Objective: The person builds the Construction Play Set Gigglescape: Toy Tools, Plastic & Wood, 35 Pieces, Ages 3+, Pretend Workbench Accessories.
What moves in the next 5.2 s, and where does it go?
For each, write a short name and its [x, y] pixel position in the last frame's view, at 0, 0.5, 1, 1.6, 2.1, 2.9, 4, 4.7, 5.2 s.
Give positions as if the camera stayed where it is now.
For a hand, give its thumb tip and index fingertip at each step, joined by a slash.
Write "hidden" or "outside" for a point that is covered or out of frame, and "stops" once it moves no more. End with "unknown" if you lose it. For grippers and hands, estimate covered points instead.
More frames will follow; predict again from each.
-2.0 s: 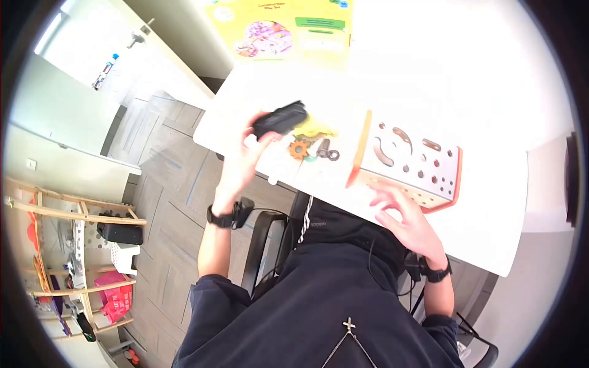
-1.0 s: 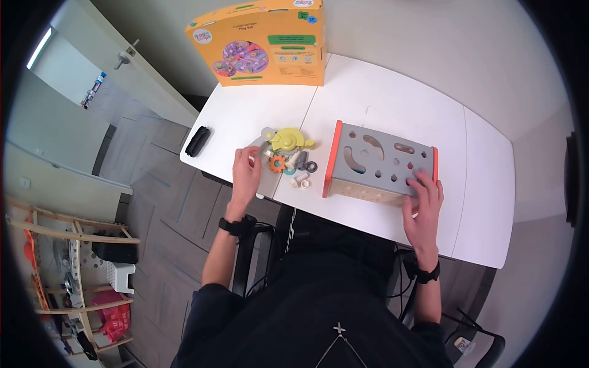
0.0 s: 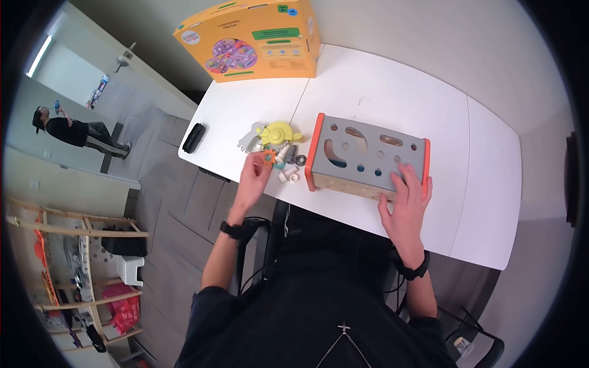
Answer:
white toy bolt: [287, 173] [292, 172] [296, 163] [304, 165] [305, 160] [302, 148] [343, 173] [398, 174] [406, 167]
left hand: [270, 166]/[266, 158] [287, 179]/[282, 168] [293, 170]/[290, 158] [293, 173]/[288, 155] [297, 171]/[288, 157] [299, 154]/[293, 136] [340, 182]/[341, 161] [401, 180]/[403, 163] [371, 185]/[376, 162]
right hand: [386, 195]/[394, 175] [385, 195]/[394, 176] [382, 198]/[393, 174] [383, 196]/[394, 174] [384, 195]/[394, 173] [382, 196]/[394, 173] [418, 197]/[413, 188] [413, 189]/[398, 174] [405, 173]/[404, 160]

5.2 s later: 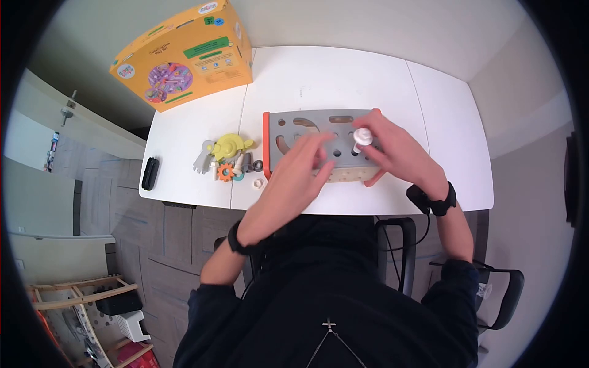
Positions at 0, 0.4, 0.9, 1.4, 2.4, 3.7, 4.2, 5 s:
wooden toy toolbox with gray panel and orange ends: [324, 144] [324, 146] [313, 128] [352, 188] [341, 195] [331, 123] [326, 141] [324, 141]
white toy bolt: [362, 139] [370, 105] [387, 171] [392, 104] [410, 130] hidden [400, 144] [402, 142]
left hand: [332, 165]/[331, 141] [319, 182]/[322, 177] [300, 140]/[303, 135] [329, 191]/[331, 156] [297, 206]/[321, 145] [263, 148]/[269, 133] [273, 153]/[260, 128] [247, 132]/[246, 113]
right hand: [363, 143]/[358, 132] [372, 97]/[364, 109] [388, 165]/[379, 161] [399, 91]/[383, 108] [413, 128]/[401, 135] [429, 110]/[411, 117] [407, 139]/[387, 142] [414, 133]/[397, 136]

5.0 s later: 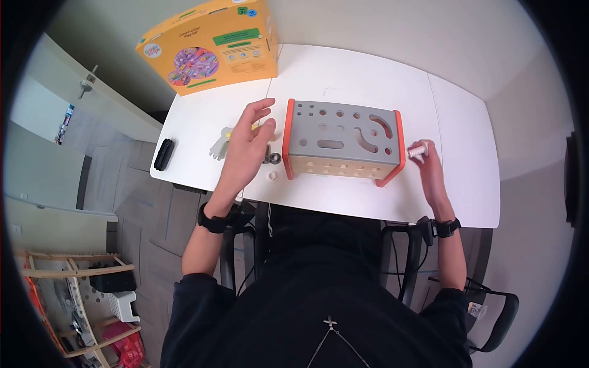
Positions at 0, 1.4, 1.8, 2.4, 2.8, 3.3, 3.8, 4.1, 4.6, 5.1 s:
white toy bolt: [419, 150] [395, 148] [397, 142] [395, 143] [395, 143] [395, 148] [394, 147] [395, 143] [394, 149] [393, 149]
left hand: [272, 121]/[273, 103] [385, 153]/[383, 144] [394, 153]/[390, 124] [392, 156]/[391, 126] [390, 156]/[387, 139] [391, 156]/[386, 140] [393, 153]/[395, 121] [396, 158]/[396, 113] [392, 158]/[395, 106] [386, 153]/[394, 104]
right hand: [431, 143]/[414, 144] [404, 151]/[395, 145] [398, 149]/[395, 138] [391, 145]/[400, 139] [391, 147]/[395, 142] [397, 149]/[395, 143] [397, 151]/[392, 142] [388, 142]/[394, 136] [393, 154]/[394, 151] [392, 149]/[392, 148]

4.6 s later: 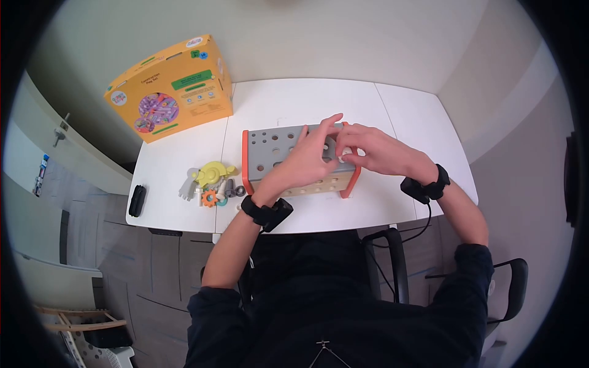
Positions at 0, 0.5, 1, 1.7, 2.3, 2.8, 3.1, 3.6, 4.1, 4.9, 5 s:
gray toy bolt: [229, 188] [229, 188] [229, 188] [229, 188] [229, 188] [229, 188] [229, 188] [229, 188] [248, 193] [285, 203] [313, 205]
left hand: [346, 163]/[339, 116] [339, 160]/[337, 115] [340, 163]/[339, 115] [334, 164]/[339, 116] [340, 164]/[335, 112] [333, 164]/[338, 118] [349, 179]/[349, 128] [347, 173]/[341, 133] [228, 180]/[233, 170] [285, 217]/[282, 205] [311, 218]/[311, 207]
right hand: [345, 159]/[345, 156] [342, 154]/[343, 153] [344, 150]/[347, 147] [338, 155]/[340, 152] [340, 160]/[339, 153] [340, 160]/[346, 152] [344, 157]/[351, 156] [344, 159]/[352, 161] [336, 149]/[353, 163] stops

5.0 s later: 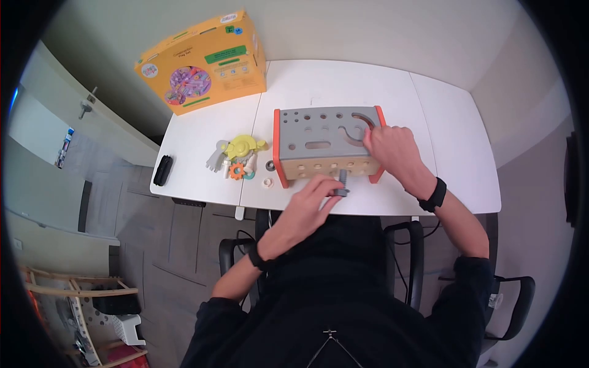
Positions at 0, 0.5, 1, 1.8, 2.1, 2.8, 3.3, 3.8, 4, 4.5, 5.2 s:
wooden toy toolbox with gray panel and orange ends: [329, 144] [329, 144] [328, 144] [334, 159] [335, 170] [334, 177] stops
gray toy bolt: [341, 185] [351, 168] [349, 164] [370, 175] [356, 187] [352, 196] stops
gray toy nut: [271, 166] [271, 166] [271, 166] [271, 166] [271, 166] [271, 166] [274, 163] [300, 175] [312, 180] [344, 195] [343, 196]
left hand: [338, 198]/[339, 186] [348, 177]/[340, 171] [333, 192]/[325, 196] [317, 193]/[307, 153] [308, 202]/[301, 160] [309, 187]/[302, 167] [275, 167]/[267, 163] [318, 187]/[317, 174] [326, 193]/[329, 182] [340, 200]/[336, 191] [341, 201]/[334, 193]
right hand: [369, 133]/[382, 145] [367, 144]/[385, 142] [353, 173]/[360, 144] [385, 170]/[359, 174] [372, 184]/[368, 184] [364, 190]/[362, 190] stops

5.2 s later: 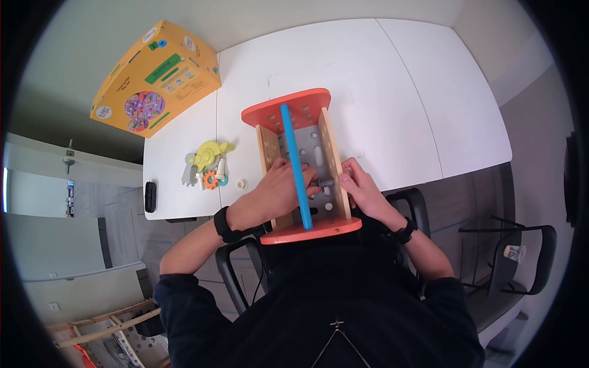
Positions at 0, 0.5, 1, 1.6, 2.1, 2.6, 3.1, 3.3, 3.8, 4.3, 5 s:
wooden toy toolbox with gray panel and orange ends: [300, 167] [299, 166] [299, 166] [299, 167] [299, 167] [299, 167] [299, 167] [300, 166] [301, 166] [298, 164] [284, 123]
gray toy bolt: [328, 182] [328, 182] [329, 182] [327, 184] [325, 183] hidden hidden hidden [325, 182] [325, 181] [325, 151]
gray toy nut: [318, 184] [321, 183] [322, 183] [325, 184] [330, 183] [332, 182] [332, 182] [331, 181] [330, 181] [332, 179] hidden
left hand: [316, 191]/[308, 183] [314, 188]/[309, 183] [315, 190]/[309, 183] [322, 190]/[317, 176] [325, 185]/[320, 169] [328, 183]/[322, 175] [331, 185]/[323, 181] [330, 186]/[323, 179] [279, 189]/[262, 149] [278, 200]/[263, 155] [242, 204]/[245, 190]
right hand: [338, 175]/[341, 177] [338, 174]/[343, 177] [337, 174]/[342, 177] [338, 174]/[343, 177] [339, 175]/[340, 174] [338, 175]/[344, 177] [337, 174]/[342, 177] [338, 173]/[342, 176] [338, 173]/[337, 173] [335, 174]/[335, 160] [336, 151]/[288, 153]

